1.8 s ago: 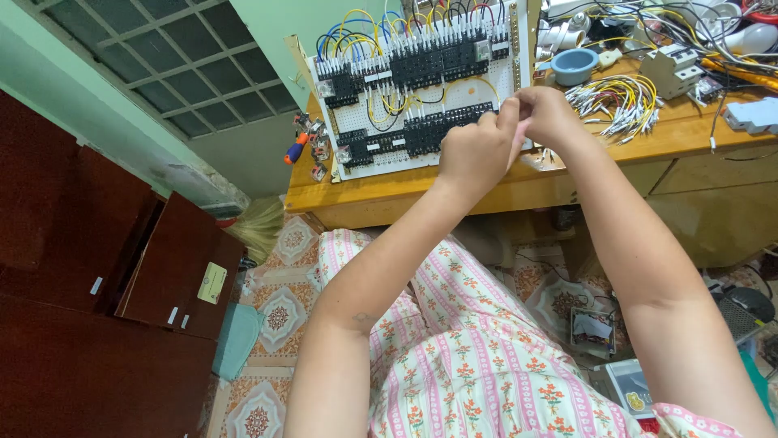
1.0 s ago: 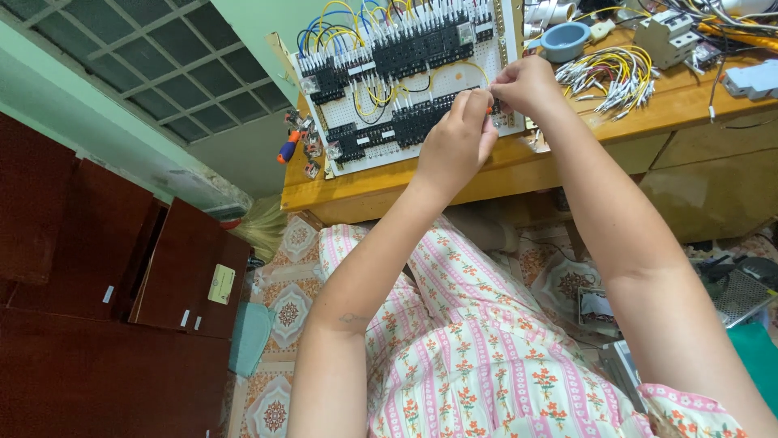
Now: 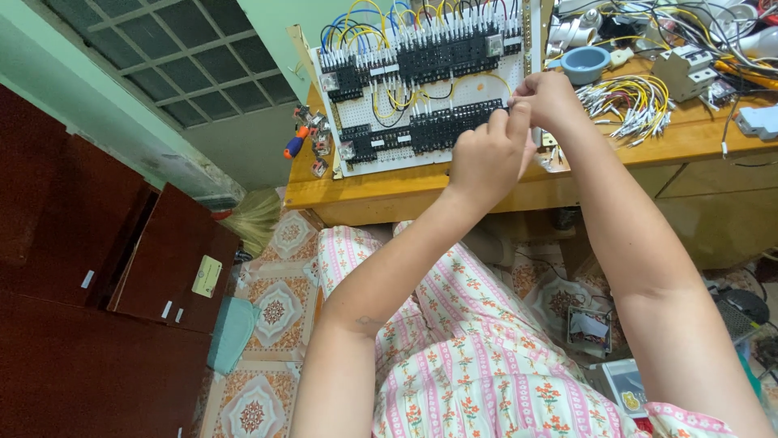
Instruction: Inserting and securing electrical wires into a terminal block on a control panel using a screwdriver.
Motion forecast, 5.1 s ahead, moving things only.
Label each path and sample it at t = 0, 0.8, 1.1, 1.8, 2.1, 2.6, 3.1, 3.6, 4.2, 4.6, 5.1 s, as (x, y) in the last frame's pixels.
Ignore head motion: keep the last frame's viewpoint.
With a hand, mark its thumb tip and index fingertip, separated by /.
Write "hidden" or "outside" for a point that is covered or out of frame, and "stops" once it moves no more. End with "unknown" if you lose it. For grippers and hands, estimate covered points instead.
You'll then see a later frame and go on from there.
orange and blue screwdriver: hidden (434, 245) (432, 271) (419, 277) (383, 204) (411, 138) hidden hidden (440, 261) (441, 271) (438, 272)
long yellow jumper wire: (489, 75) (478, 80) (478, 82) (457, 61) (457, 67) (456, 70) (458, 68) (463, 63) (449, 57) hidden hidden
left hand: (525, 130)/(514, 97) (424, 252)/(421, 234) (411, 270)/(415, 264) (401, 279)/(404, 268) (370, 211)/(366, 202) (417, 147)/(402, 130) (446, 124)/(435, 107) (456, 127)/(440, 102) (419, 252)/(433, 257) (419, 269)/(428, 264) (416, 269)/(424, 263)
right hand: (513, 103)/(517, 103) (511, 110)/(512, 112) (510, 103)/(510, 103) (442, 101)/(450, 97) (442, 106)/(452, 103) (445, 103)/(455, 103) (451, 107)/(456, 104) (455, 101)/(459, 95) (440, 77)/(446, 79) (553, 40)/(537, 48) (635, 44)/(630, 50)

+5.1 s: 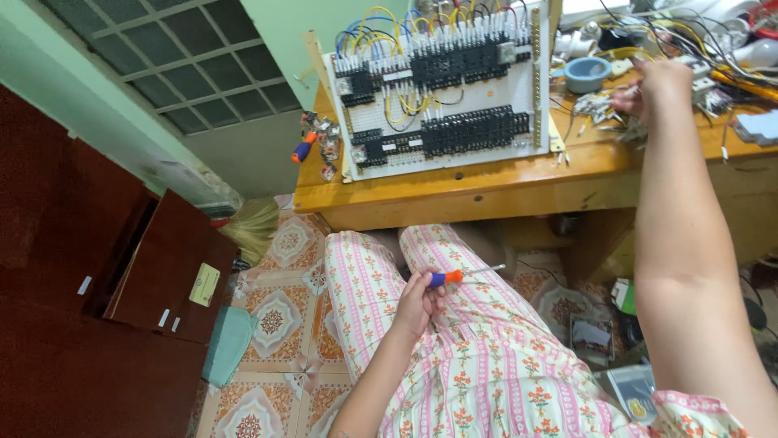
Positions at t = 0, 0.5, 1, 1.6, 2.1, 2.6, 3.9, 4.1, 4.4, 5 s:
orange and blue screwdriver: (447, 277) (448, 278) (446, 276) (439, 281) (411, 262) (417, 116) (450, 64) (455, 56) (411, 55) (388, 84)
left hand: (425, 275)/(434, 268) (426, 275)/(434, 268) (425, 274)/(433, 267) (420, 276)/(425, 269) (387, 261)/(396, 255) (419, 126)/(407, 107) (474, 72)/(482, 24) (466, 80)/(473, 38) (405, 67)/(410, 39) (384, 93)/(385, 67)
right hand: (643, 58)/(638, 64) (668, 109)/(673, 91) (666, 91)/(672, 90) (501, 114)/(486, 108) (459, 95)/(465, 96) (458, 93)/(459, 99) (456, 88)/(463, 85) (456, 87)/(462, 92) (450, 100)/(454, 103) (456, 92)/(458, 98)

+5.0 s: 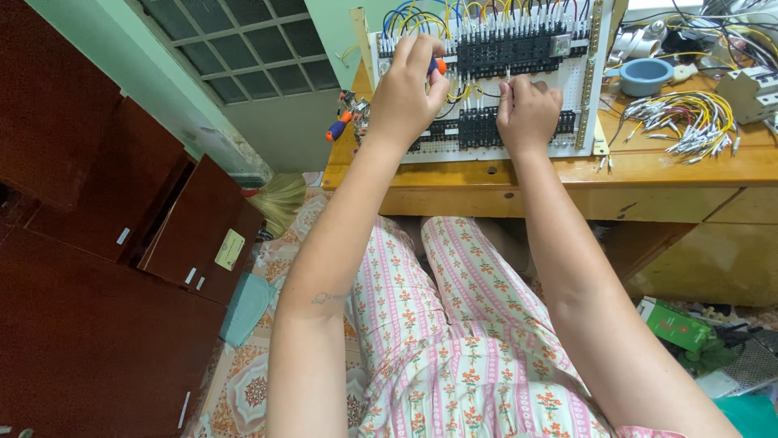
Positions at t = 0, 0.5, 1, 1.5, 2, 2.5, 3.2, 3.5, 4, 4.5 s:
orange and blue screwdriver: (439, 67) (451, 77) hidden hidden hidden (474, 64) (478, 64) (472, 65) (408, 242) (402, 269)
short black jumper wire: (491, 95) (487, 99) (488, 99) (488, 98) (488, 98) (490, 92) (489, 94) (489, 95) (592, 92) (722, 88)
left hand: (434, 76)/(439, 49) (446, 88)/(448, 65) (469, 88)/(473, 55) (477, 77)/(476, 34) (477, 62)/(460, 49) (479, 58)/(469, 22) (487, 54)/(472, 21) (475, 56)/(472, 21) (393, 239)/(394, 222) (380, 264)/(383, 249)
right hand: (508, 83)/(510, 89) (502, 87)/(506, 90) (500, 88)/(505, 89) (501, 89)/(506, 88) (501, 88)/(504, 95) (494, 100)/(485, 91) (493, 101)/(484, 99) (497, 96)/(489, 90) (684, 75)/(676, 64) (718, 87)/(716, 75)

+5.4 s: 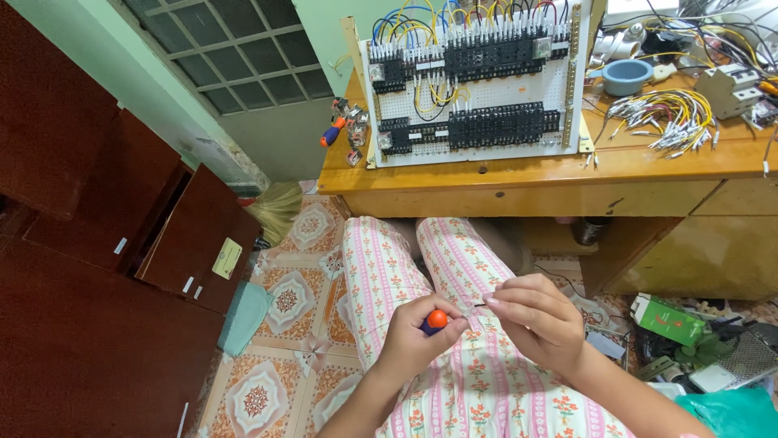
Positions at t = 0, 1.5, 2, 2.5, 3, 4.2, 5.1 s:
orange and blue screwdriver: (435, 321) (420, 316) (427, 325) (421, 325) (427, 325) (422, 323) (444, 331)
left hand: (461, 328)/(459, 323) (447, 322)/(444, 317) (448, 324)/(443, 320) (449, 326)/(444, 322) (455, 328)/(451, 322) (449, 323)/(448, 317) (469, 330)/(464, 322)
right hand: (496, 310)/(491, 304) (491, 332)/(484, 320) (490, 326)/(480, 309) (485, 323)/(471, 306) (488, 320)/(483, 287) (494, 325)/(484, 317) (498, 309)/(488, 305)

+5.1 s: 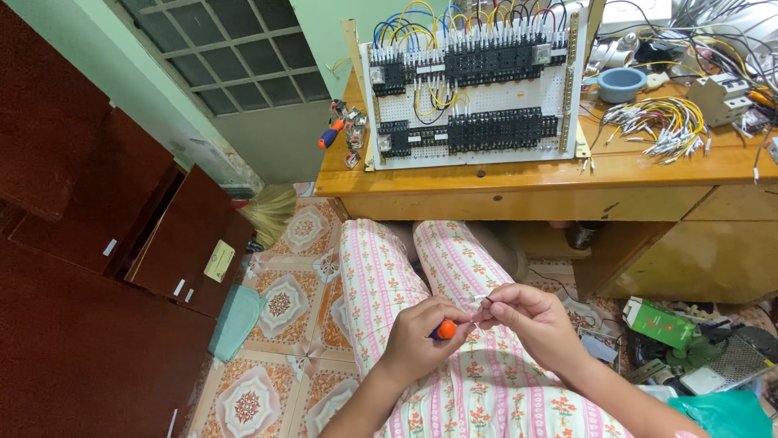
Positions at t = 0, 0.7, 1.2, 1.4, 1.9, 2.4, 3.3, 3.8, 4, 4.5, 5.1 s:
orange and blue screwdriver: (444, 330) (455, 348) (382, 283) (369, 282) (369, 284) (369, 285) (371, 287) (374, 287) (375, 286) (383, 272) (402, 224)
short black jumper wire: (486, 299) (493, 318) (622, 195) hidden hidden hidden hidden hidden hidden hidden hidden
left hand: (468, 330)/(464, 321) (477, 344)/(473, 337) (368, 271)/(370, 258) (357, 263)/(362, 253) (360, 265)/(363, 254) (362, 267)/(366, 256) (356, 265)/(368, 258) (358, 265)/(370, 255) (359, 262)/(370, 253) (370, 261)/(371, 254) (394, 229)/(386, 218)
right hand: (497, 309)/(486, 305) (496, 313)/(489, 305) (636, 185)/(622, 160) (688, 115)/(671, 107) (686, 96)/(681, 89) (670, 94)/(671, 84) (474, 99)/(474, 102) (460, 85)/(462, 89) (464, 88)/(463, 88) (468, 102)/(466, 92) (468, 105)/(470, 97)

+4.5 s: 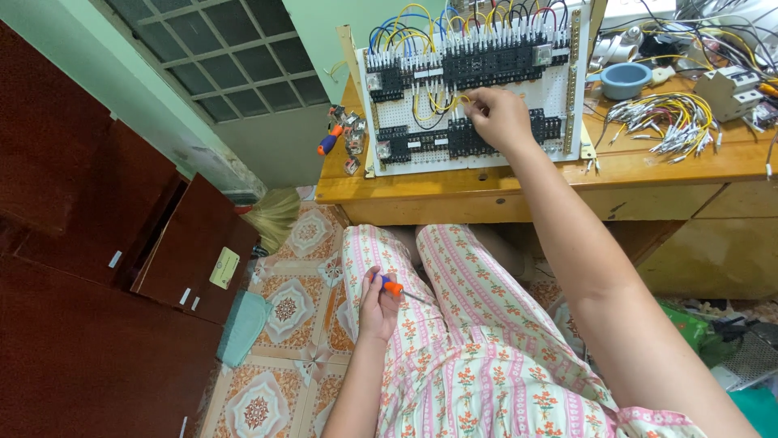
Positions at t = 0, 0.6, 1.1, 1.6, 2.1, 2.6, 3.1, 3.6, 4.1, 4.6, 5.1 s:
orange and blue screwdriver: (389, 286) (406, 238) (424, 154) (452, 141) hidden hidden hidden (438, 143) (442, 142) (444, 141) (463, 125)
left hand: (375, 275)/(376, 268) (399, 243)/(390, 232) (429, 163)/(414, 145) (456, 155)/(451, 138) (476, 142)/(481, 112) (485, 136)/(471, 110) (479, 144)/(469, 105) (438, 149)/(431, 134) (443, 146)/(436, 133) (445, 146)/(439, 132) (458, 132)/(454, 120)

